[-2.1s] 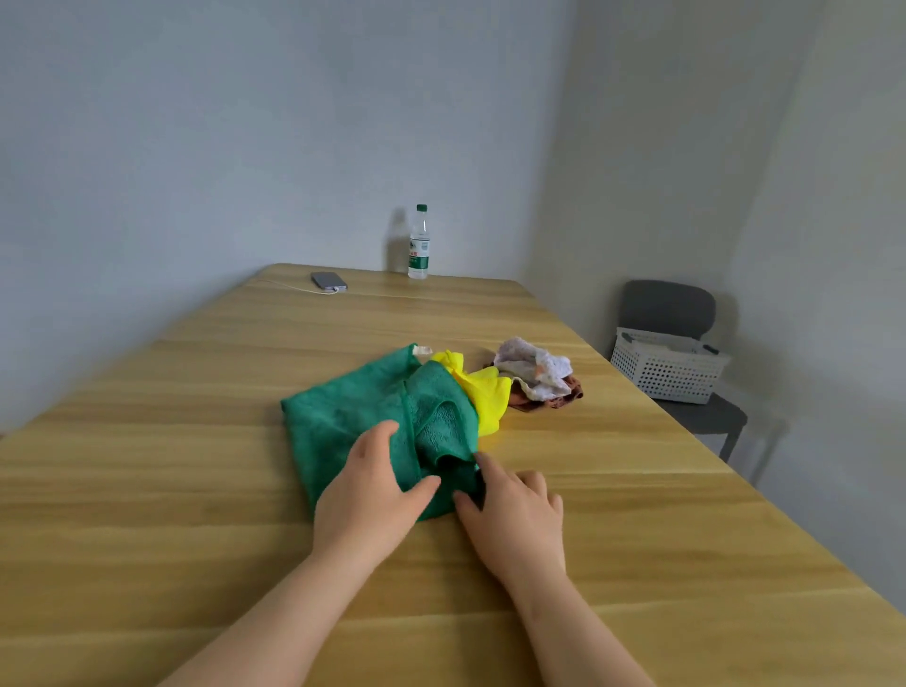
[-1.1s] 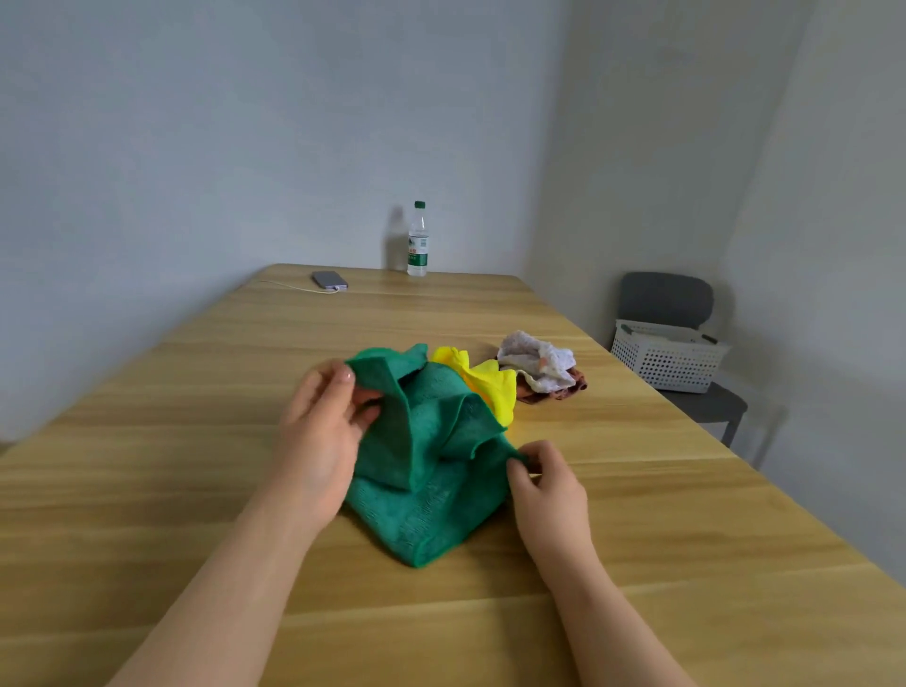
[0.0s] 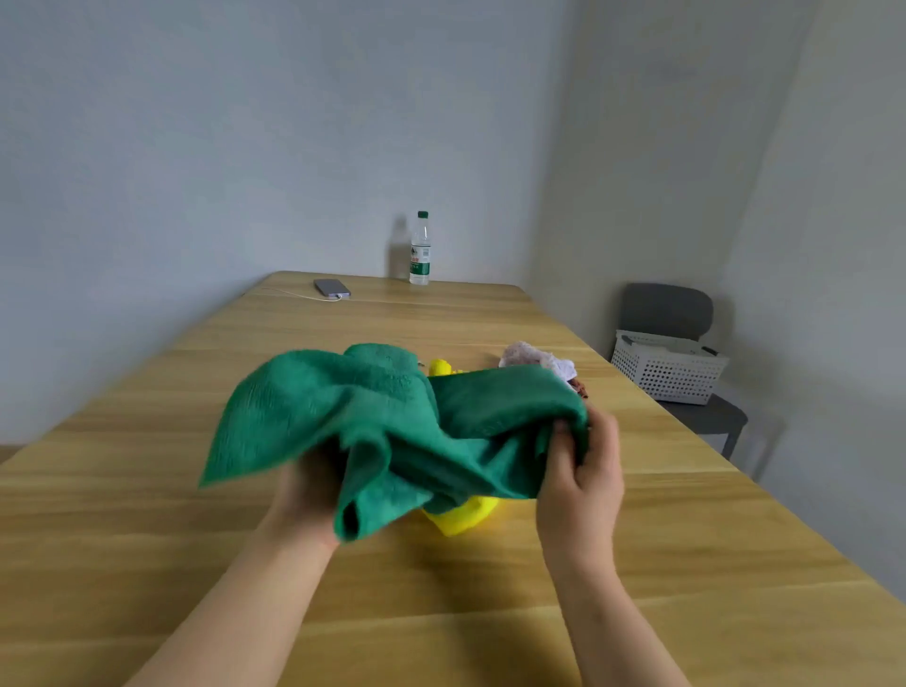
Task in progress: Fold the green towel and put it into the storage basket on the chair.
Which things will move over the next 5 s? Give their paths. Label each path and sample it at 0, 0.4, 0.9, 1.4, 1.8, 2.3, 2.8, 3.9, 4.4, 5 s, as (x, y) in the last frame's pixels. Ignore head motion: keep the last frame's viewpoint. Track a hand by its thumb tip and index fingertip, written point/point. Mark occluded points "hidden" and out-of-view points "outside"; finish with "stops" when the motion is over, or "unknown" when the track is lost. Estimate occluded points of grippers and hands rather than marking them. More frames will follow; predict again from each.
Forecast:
green towel: (396, 428) (508, 553) (508, 547) (600, 576) (589, 509) (560, 468) (598, 518) (640, 563) (620, 568) (544, 578)
yellow towel: (462, 513) (462, 513) (462, 513) (462, 513) (476, 376) (461, 363) (459, 371) stops
left hand: (375, 396)/(384, 412) (462, 400)/(465, 428) (473, 466)/(468, 417) (504, 493)/(509, 458) (493, 421)/(484, 404) (450, 385)/(456, 387) (481, 480)/(494, 466) (462, 411)/(470, 374) (558, 569)/(546, 511) (521, 517)/(503, 475)
right hand: (561, 416)/(560, 396) (641, 517)/(667, 486) (629, 461)/(626, 436) (551, 491)/(566, 467) (553, 449)/(563, 431) (547, 410)/(559, 401) (571, 517)/(580, 481) (623, 562)/(631, 519) (598, 590)/(612, 540) (601, 523)/(612, 485)

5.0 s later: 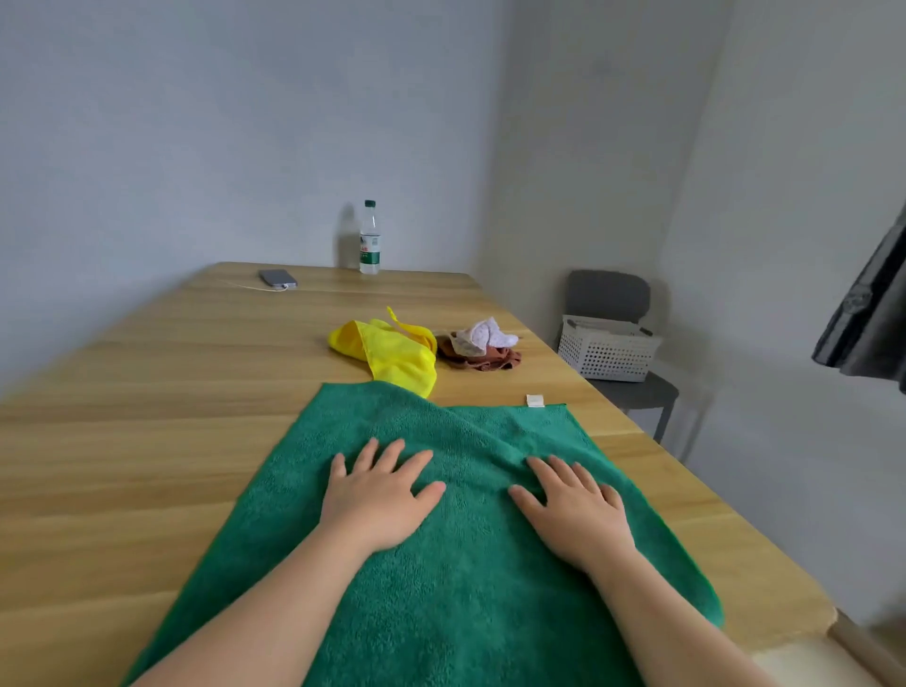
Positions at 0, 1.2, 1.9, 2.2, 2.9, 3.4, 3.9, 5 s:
green towel: (460, 531) (465, 495) (467, 545) (466, 559) (464, 537) (400, 550) (422, 537) (501, 460)
left hand: (441, 479)/(429, 445) (452, 443)/(437, 410) (449, 490)/(429, 445) (483, 509)/(481, 453) (513, 514)/(488, 466) (322, 434)/(332, 445) (353, 450)/(359, 432) (407, 469)/(407, 452)
right hand: (511, 479)/(527, 448) (486, 435)/(508, 413) (543, 483)/(567, 462) (643, 526)/(670, 528) (674, 503)/(671, 518) (453, 413)/(435, 401) (366, 486)/(402, 476) (472, 495)/(481, 457)

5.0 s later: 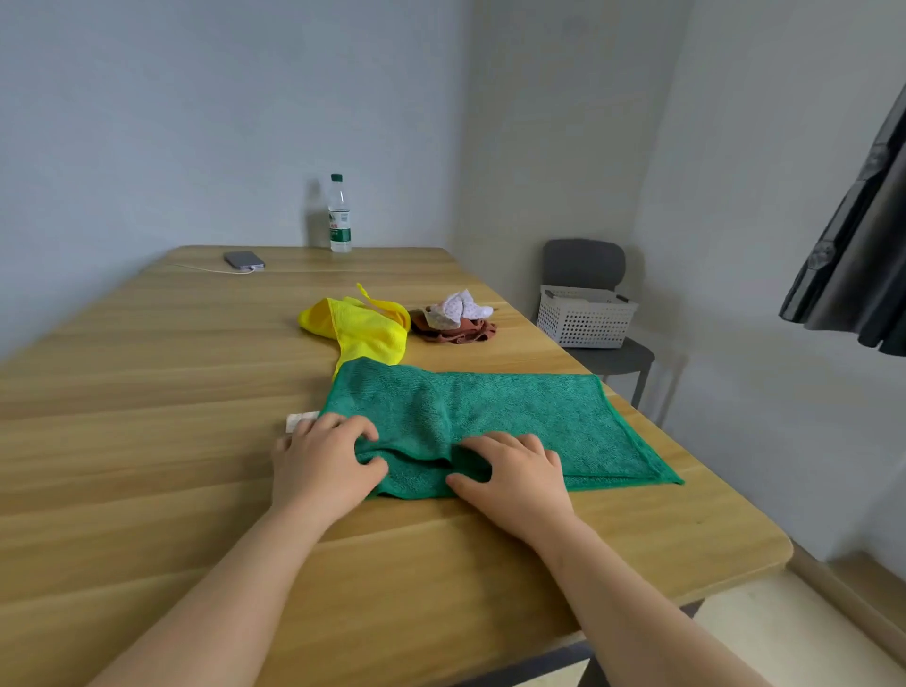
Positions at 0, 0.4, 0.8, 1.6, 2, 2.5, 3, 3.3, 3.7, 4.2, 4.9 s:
green towel: (474, 429) (474, 430) (463, 435) (482, 437) (469, 441) (474, 448) (504, 455) (500, 458) (500, 456) (497, 457) (501, 449)
left hand: (381, 444)/(381, 427) (357, 411)/(365, 405) (335, 421)/(348, 401) (354, 487)/(365, 486) (380, 463)/(345, 487) (325, 421)/(322, 414) (328, 389)/(342, 394) (353, 400)/(395, 377) (343, 391)/(346, 379) (345, 364)/(340, 361) (341, 459)/(322, 458)
right hand: (446, 464)/(455, 427) (483, 447)/(482, 426) (603, 457)/(591, 430) (654, 469)/(620, 442) (662, 467)/(628, 451) (516, 427)/(529, 442) (447, 405)/(448, 406) (445, 407)/(447, 405) (448, 401)/(448, 403) (435, 409)/(439, 396) (470, 464)/(476, 471)

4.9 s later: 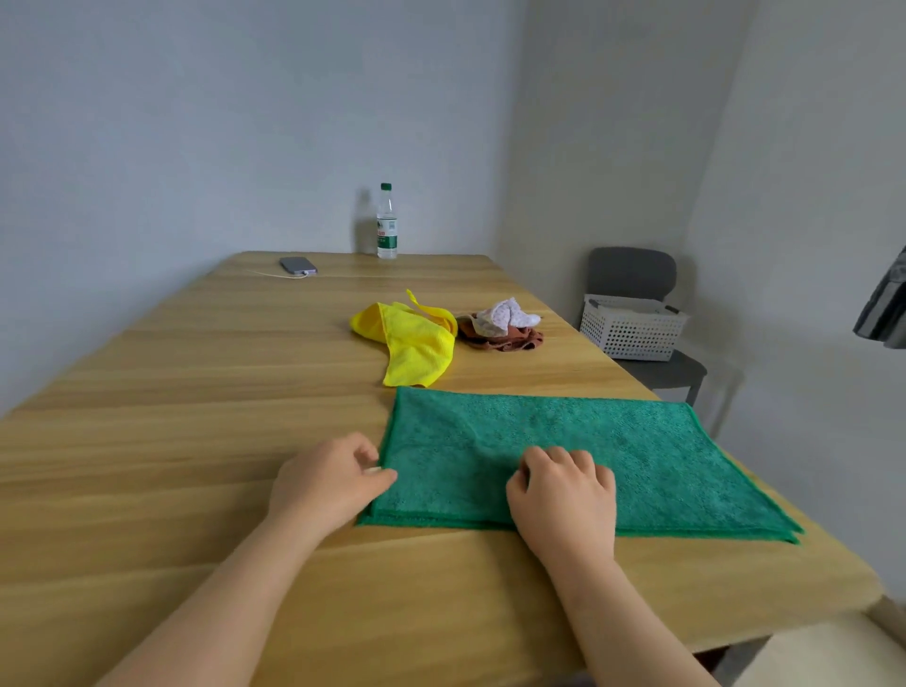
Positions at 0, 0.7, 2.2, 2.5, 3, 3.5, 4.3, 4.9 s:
green towel: (555, 460) (560, 460) (552, 458) (562, 451) (545, 456) (530, 452) (466, 440) (465, 443)
left hand: (395, 461)/(377, 458) (411, 479)/(407, 442) (480, 473)/(491, 442) (488, 474)/(497, 447) (449, 456)/(479, 440) (448, 451)/(455, 434) (421, 422)/(420, 419) (421, 431)/(405, 446)
right hand: (522, 473)/(527, 480) (525, 488)/(530, 494) (688, 476)/(686, 459) (697, 477)/(740, 481) (722, 487)/(745, 495) (677, 406)/(694, 366) (520, 426)/(516, 428) (516, 446)/(514, 448)

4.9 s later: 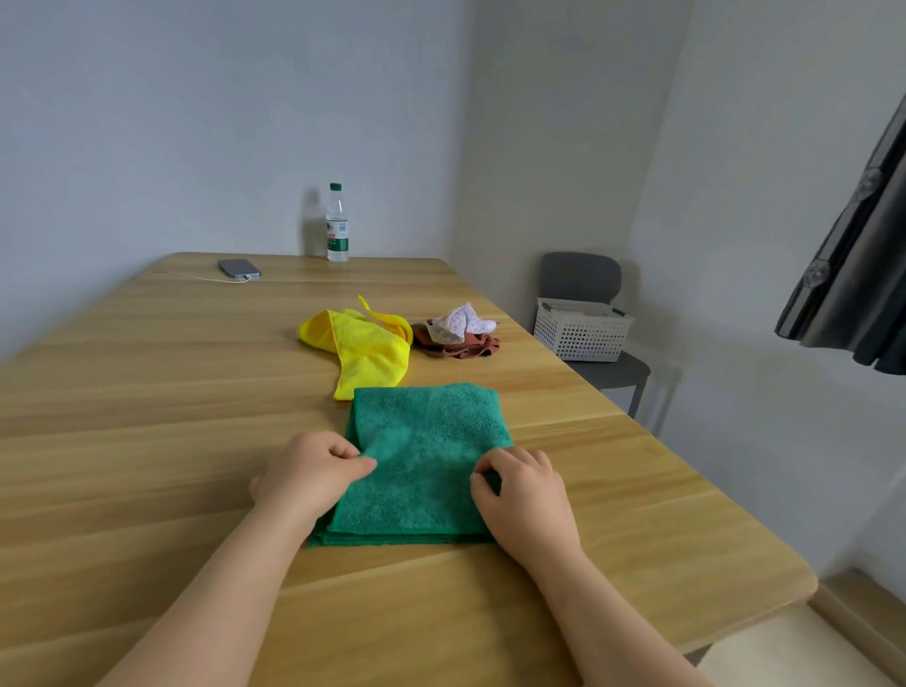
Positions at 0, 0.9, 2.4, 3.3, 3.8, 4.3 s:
green towel: (422, 460) (420, 493) (439, 477) (447, 463) (457, 465) (456, 479)
left hand: (375, 449)/(358, 468) (383, 444)/(374, 444) (412, 599)/(422, 487) (380, 423)/(369, 447) (412, 436)/(441, 399) (453, 470)/(437, 432)
right hand: (476, 461)/(473, 462) (458, 398)/(458, 407) (509, 513)/(493, 487) (524, 433)/(525, 462) (528, 446)/(510, 422) (502, 464)/(519, 440)

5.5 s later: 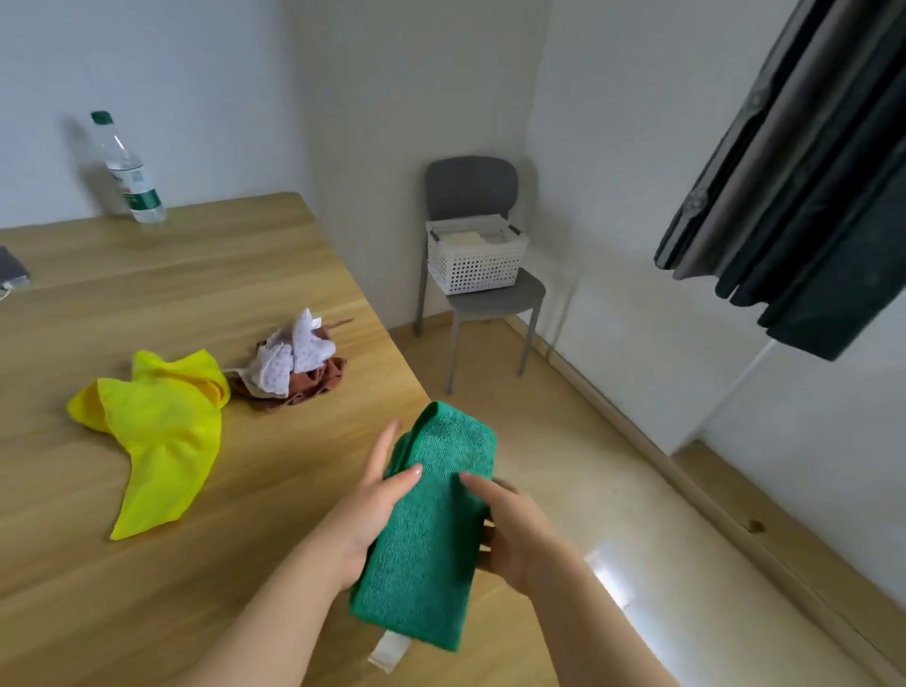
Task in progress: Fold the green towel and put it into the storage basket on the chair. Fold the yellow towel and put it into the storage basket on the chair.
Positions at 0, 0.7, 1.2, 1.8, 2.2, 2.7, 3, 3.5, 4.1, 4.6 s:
green towel: (429, 524) (720, 400) (645, 296) (563, 214) (520, 205) (498, 224) (496, 233) stops
left hand: (422, 466)/(408, 415) (688, 335)/(686, 316) (617, 263)/(612, 258) (558, 204)/(548, 191) (514, 201)/(503, 192) (493, 225)/(486, 217) (493, 238)/(485, 232) (498, 248)/(484, 235) (497, 227)/(487, 227) (528, 214)/(530, 213)
right hand: (451, 476)/(450, 478) (730, 353)/(719, 355) (654, 270)/(650, 263) (574, 212)/(568, 209) (530, 201)/(527, 195) (510, 220)/(507, 222) (504, 228)/(502, 230) (499, 243)/(497, 246) (510, 223)/(507, 227) (546, 226)/(550, 221)

